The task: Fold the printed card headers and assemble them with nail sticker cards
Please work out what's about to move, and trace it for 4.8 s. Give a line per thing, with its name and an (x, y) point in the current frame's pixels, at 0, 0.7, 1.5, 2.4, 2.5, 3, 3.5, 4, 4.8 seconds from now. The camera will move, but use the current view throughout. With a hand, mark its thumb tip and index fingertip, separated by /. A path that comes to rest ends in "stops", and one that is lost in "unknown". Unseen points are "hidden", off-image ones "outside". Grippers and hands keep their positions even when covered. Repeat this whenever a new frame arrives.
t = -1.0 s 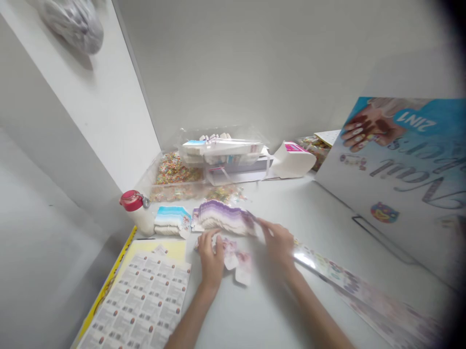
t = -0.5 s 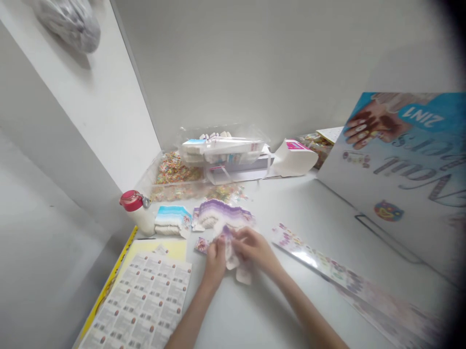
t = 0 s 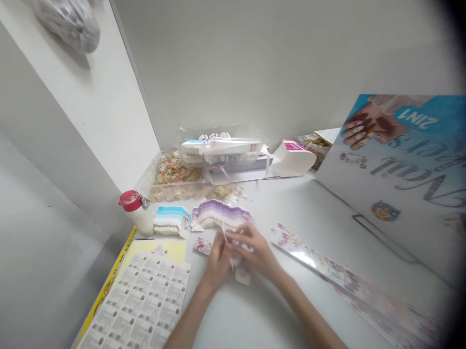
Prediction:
purple floral card box: (230, 243) (241, 249) (238, 254) (228, 248) (228, 247) hidden hidden hidden hidden
purple floral card box: hidden hidden hidden (250, 225) (252, 225) (222, 235) (232, 245) (239, 246) (239, 252)
right hand: (234, 245)/(225, 236) (245, 249)/(240, 236) (242, 244)/(246, 253) (254, 232)/(251, 232) (259, 227)/(255, 228) (231, 243)/(241, 244) (237, 242)/(230, 238) (248, 233)/(248, 243) (242, 240)/(244, 244)

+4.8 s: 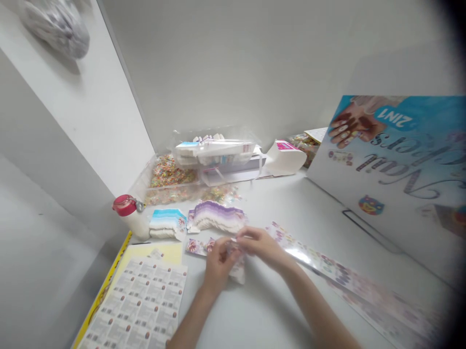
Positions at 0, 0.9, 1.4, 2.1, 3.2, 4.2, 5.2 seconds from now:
purple floral card box: (234, 252) (208, 242) (204, 238) hidden (206, 232) stops
purple floral card box: hidden hidden hidden (217, 234) (230, 241) (232, 250) (213, 244)
left hand: (237, 252)/(232, 241) (214, 237)/(212, 233) (205, 236)/(205, 231) (217, 239)/(219, 233) (235, 248)/(237, 248) (240, 254)/(234, 246) (217, 240)/(218, 234)
right hand: (236, 240)/(239, 244) (242, 233)/(234, 220) unknown

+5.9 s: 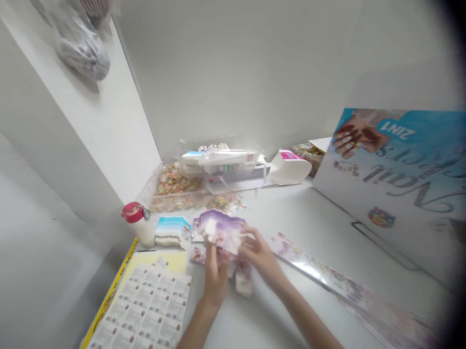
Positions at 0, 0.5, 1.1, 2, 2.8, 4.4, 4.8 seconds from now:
purple floral card box: (223, 237) (224, 251) (238, 257) (244, 261) (238, 259) hidden hidden
purple floral card box: hidden hidden hidden hidden hidden (222, 245) (219, 254)
left hand: (223, 251)/(219, 237) (225, 258)/(219, 236) (242, 264)/(242, 259) (246, 266)/(243, 257) (238, 260)/(236, 251) (221, 248)/(221, 239) (215, 247)/(220, 243)
right hand: (240, 249)/(241, 234) (234, 251)/(228, 238) (241, 252)/(238, 252) (245, 251)/(240, 247) (241, 251)/(245, 257) (231, 256)/(230, 251) (240, 263)/(234, 256)

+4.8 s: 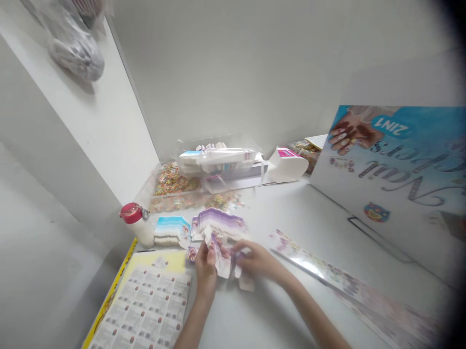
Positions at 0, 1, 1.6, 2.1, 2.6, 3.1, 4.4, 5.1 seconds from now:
purple floral card box: (218, 253) (237, 256) (239, 254) (237, 266) (237, 268) (238, 266) (239, 299) (239, 299)
purple floral card box: hidden hidden hidden hidden hidden hidden (219, 250) (233, 253)
left hand: (214, 246)/(219, 242) (241, 261)/(237, 266) (240, 261)/(234, 245) (237, 259)/(237, 254) (233, 257)/(233, 251) (239, 261)/(244, 258) (211, 248)/(216, 243) (239, 264)/(239, 242)
right hand: (239, 261)/(233, 254) (242, 246)/(240, 244) (242, 251)/(237, 247) (238, 247)/(239, 256) (237, 247)/(240, 260) (247, 243)/(242, 241) (234, 250)/(226, 246) (237, 246)/(236, 256)

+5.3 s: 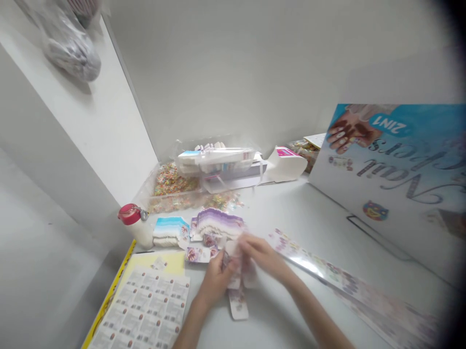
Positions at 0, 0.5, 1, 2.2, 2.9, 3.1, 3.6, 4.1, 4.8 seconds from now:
purple floral card box: (233, 261) (234, 260) (232, 262) (234, 269) (246, 290) stops
purple floral card box: hidden hidden hidden hidden (229, 225) (219, 241) (223, 252) (236, 261) (237, 263)
left hand: (237, 259)/(239, 252) (239, 265)/(229, 248) (231, 258)/(229, 251) (239, 266)/(241, 260) (219, 249)/(224, 242) (217, 246)/(218, 238) (221, 253)/(224, 239) (237, 261)/(237, 266) (240, 266)/(236, 257)
right hand: (240, 241)/(241, 258) (237, 256)/(235, 244) (234, 245)/(232, 253) (246, 240)/(242, 242) (246, 233)/(246, 224) (229, 253)/(225, 242) (229, 251)/(220, 238) (243, 242)/(242, 254) (241, 254)/(238, 250)

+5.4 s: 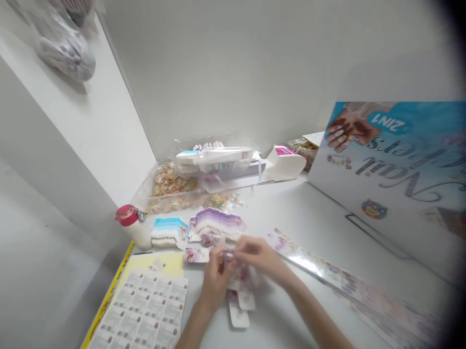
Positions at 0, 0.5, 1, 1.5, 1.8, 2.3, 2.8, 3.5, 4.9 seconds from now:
purple floral card box: (232, 267) (229, 276) (221, 310) stops
purple floral card box: hidden hidden (240, 227) (220, 234) (217, 241) (213, 251) (226, 258) (235, 260) (235, 264)
left hand: (232, 261)/(226, 252) (232, 265)/(234, 262) (224, 251)/(227, 242) (219, 246)/(198, 230) (214, 246)/(186, 233) (215, 247)/(217, 239) (231, 256)/(233, 246) (236, 263)/(229, 243) (235, 260)/(238, 254)
right hand: (234, 254)/(239, 259) (240, 240)/(235, 244) (247, 232)/(241, 222) (234, 242)/(237, 238) (226, 254)/(233, 250) (225, 255)/(227, 257) (237, 250)/(230, 249) (240, 249)/(234, 239) (239, 240)/(234, 243)

